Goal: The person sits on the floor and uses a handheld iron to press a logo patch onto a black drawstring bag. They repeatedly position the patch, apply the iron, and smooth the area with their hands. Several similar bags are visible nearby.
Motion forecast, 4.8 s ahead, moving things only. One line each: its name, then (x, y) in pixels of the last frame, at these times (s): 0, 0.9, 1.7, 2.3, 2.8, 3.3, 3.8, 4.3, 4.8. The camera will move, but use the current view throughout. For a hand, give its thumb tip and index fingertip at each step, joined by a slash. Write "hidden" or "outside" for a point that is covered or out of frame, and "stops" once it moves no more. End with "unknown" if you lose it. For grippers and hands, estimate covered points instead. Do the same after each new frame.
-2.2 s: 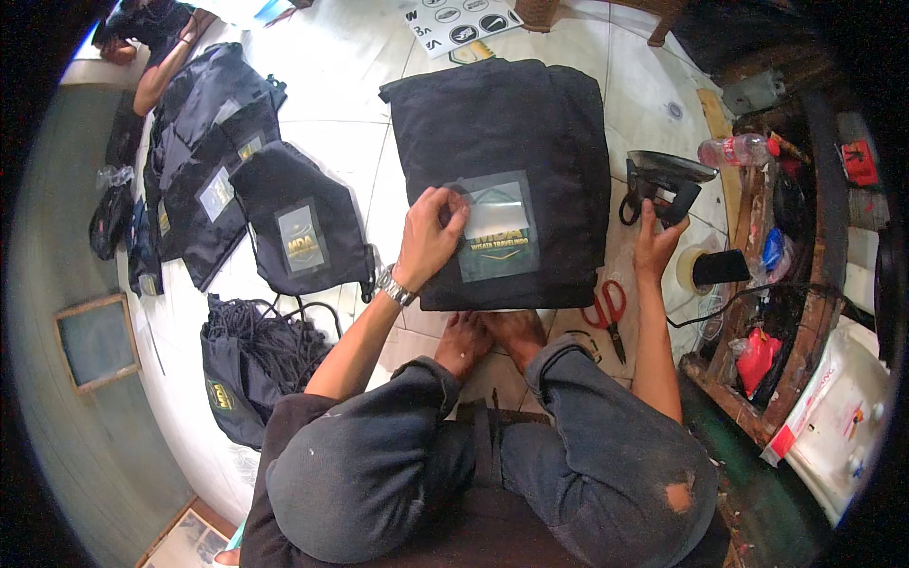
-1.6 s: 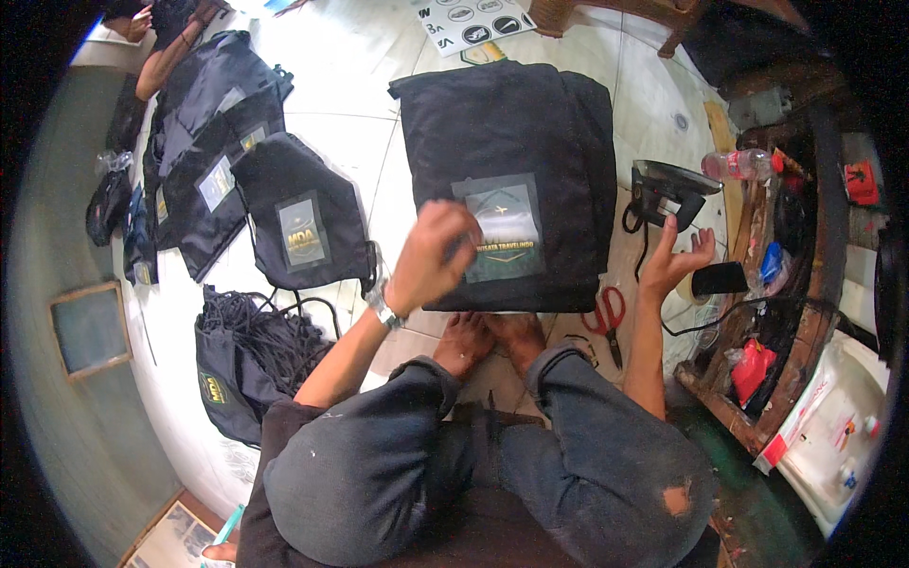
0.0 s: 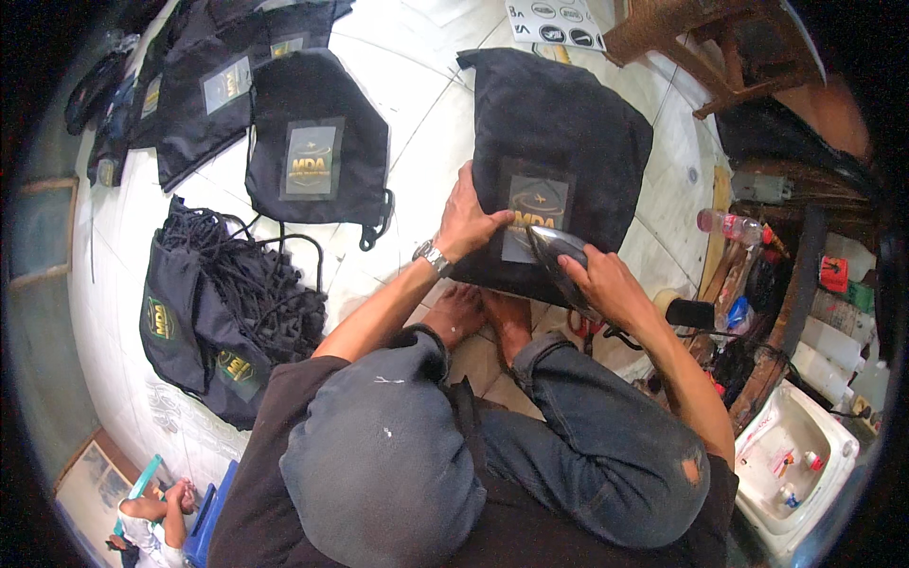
handheld electric iron: (564, 264) (678, 241) stops
clear plastic transfer film: (535, 213) (534, 216) (458, 124) hidden hidden hidden hidden hidden hidden
left hand: (510, 214)/(474, 162) (506, 231)/(507, 221) (387, 139)/(387, 140) (504, 237)/(509, 186) unknown
right hand: (563, 259)/(584, 269) (669, 252)/(673, 252) (557, 256)/(581, 227) (530, 246)/(551, 206) (517, 272)/(532, 230) (530, 279)/(550, 241) (501, 269)/(513, 231) (508, 283)/(518, 245) (504, 280)/(513, 235)

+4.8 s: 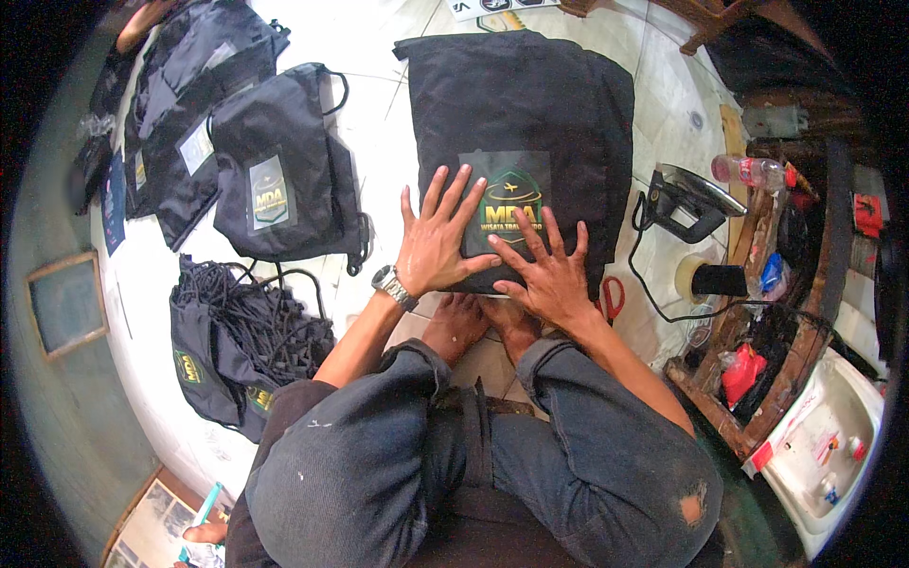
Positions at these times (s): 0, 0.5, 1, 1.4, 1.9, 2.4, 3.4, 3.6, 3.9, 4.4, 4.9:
black drawstring bag with logo: (517, 163) (517, 163) (536, 135) hidden (186, 339) (189, 373) (237, 376) stops
black drawstring bag with logo: hidden hidden hidden (410, 181) (410, 181) (410, 181) (514, 138) (519, 131) (500, 129) (522, 163) (519, 164)
right hand: (496, 279)/(497, 231) (536, 213)/(556, 164) (624, 127)/(634, 123) unknown

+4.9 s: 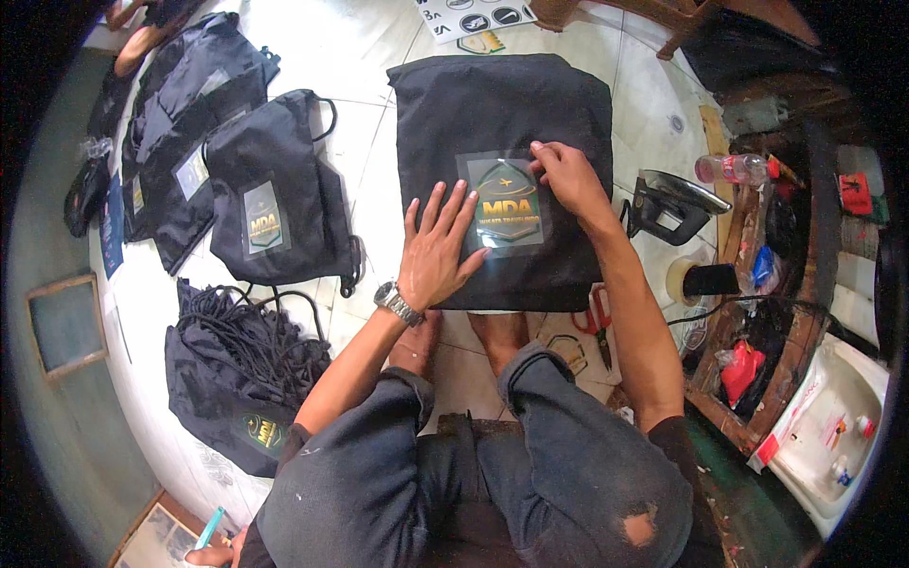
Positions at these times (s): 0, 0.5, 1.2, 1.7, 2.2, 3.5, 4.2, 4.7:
right hand: (533, 142)/(534, 155) (522, 133)/(528, 165) (527, 143)/(536, 176) (539, 163)/(548, 188) (553, 224)/(553, 230) (499, 247)/(505, 234) (552, 232)/(560, 230) (696, 183)/(690, 185)

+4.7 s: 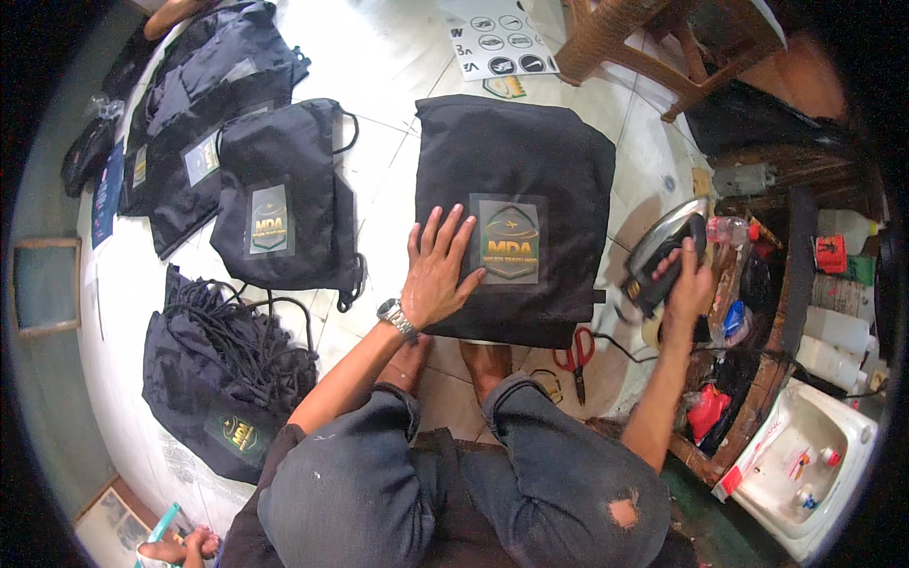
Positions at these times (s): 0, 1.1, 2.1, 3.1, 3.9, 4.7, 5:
handheld electric iron: (665, 256) (537, 253) (517, 241) (544, 238) (540, 241) (489, 230) (485, 237)
left hand: (478, 270)/(467, 217) (478, 246)/(444, 231) (464, 199)/(448, 193) (456, 211)/(433, 184) (478, 242)/(486, 204) (441, 184)/(445, 187) (448, 185)/(448, 201)
right hand: (682, 241)/(675, 242) (546, 226)/(560, 246) (530, 208)/(534, 233) (558, 195)/(561, 225) (552, 204)/(564, 227) (491, 191)/(510, 213) (492, 203)/(510, 225)

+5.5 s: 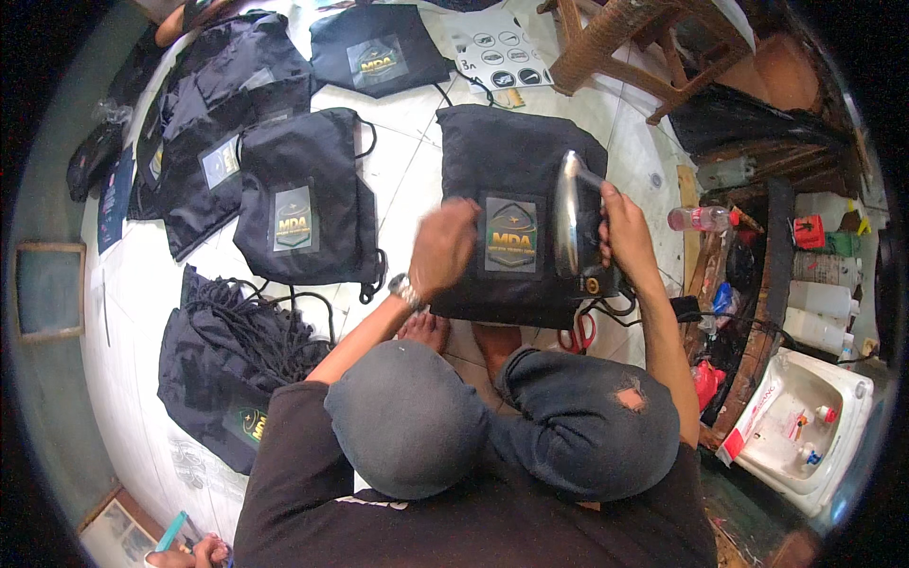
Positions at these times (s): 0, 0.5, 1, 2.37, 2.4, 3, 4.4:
handheld electric iron: (579, 220) (607, 251) (537, 248) (562, 306) (563, 298) (547, 278) (535, 217)
left hand: (471, 235)/(466, 211) (489, 237)/(497, 203) (488, 223)/(492, 197) (463, 219)/(484, 201) (465, 221)/(483, 202) (477, 245)/(485, 215) (481, 240)/(437, 194)
right hand: (607, 185)/(600, 215) (624, 226)/(618, 247) (538, 228)/(552, 244) (559, 296)/(566, 298) (560, 293)/(567, 294) (546, 286)/(555, 277) (532, 186)/(550, 205)

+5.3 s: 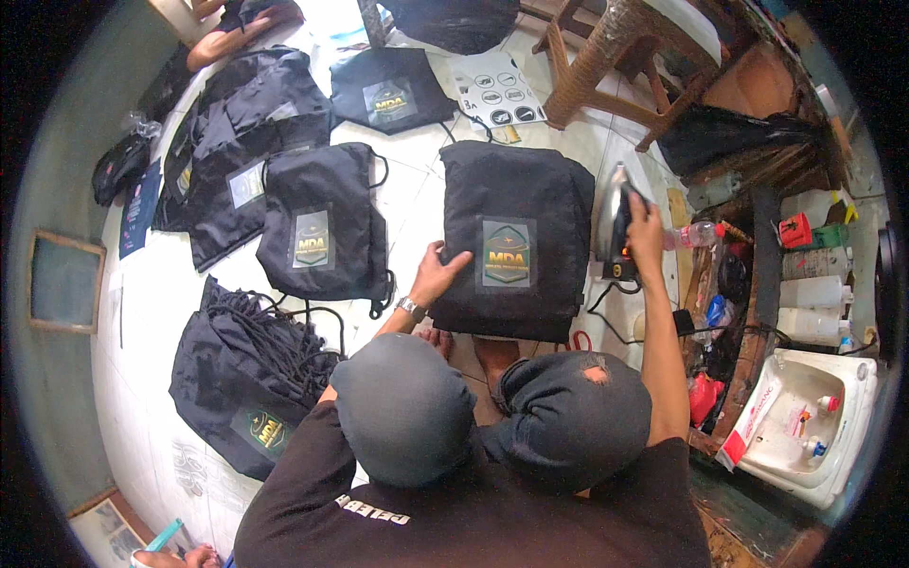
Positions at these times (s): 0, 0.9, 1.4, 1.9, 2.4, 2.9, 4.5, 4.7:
handheld electric iron: (619, 220) (645, 263) (584, 242) (530, 262) (527, 302) (539, 318) (606, 287) (623, 252)
black drawstring bag with logo: (511, 239) (214, 130) (237, 121) stops
left hand: (466, 259)/(439, 244) (148, 157)/(140, 148) (471, 311)/(481, 277) (473, 271)/(464, 235) (503, 257)/(477, 192) (504, 258)/(476, 190) (505, 254)/(482, 200) (500, 251)/(493, 216)
right hand: (632, 194)/(639, 206) (646, 263)/(652, 267) (597, 226)/(595, 240) (538, 248)/(546, 259) (526, 299)/(545, 306) (537, 309)/(555, 317) (615, 272)/(616, 283) (625, 256)/(629, 260)

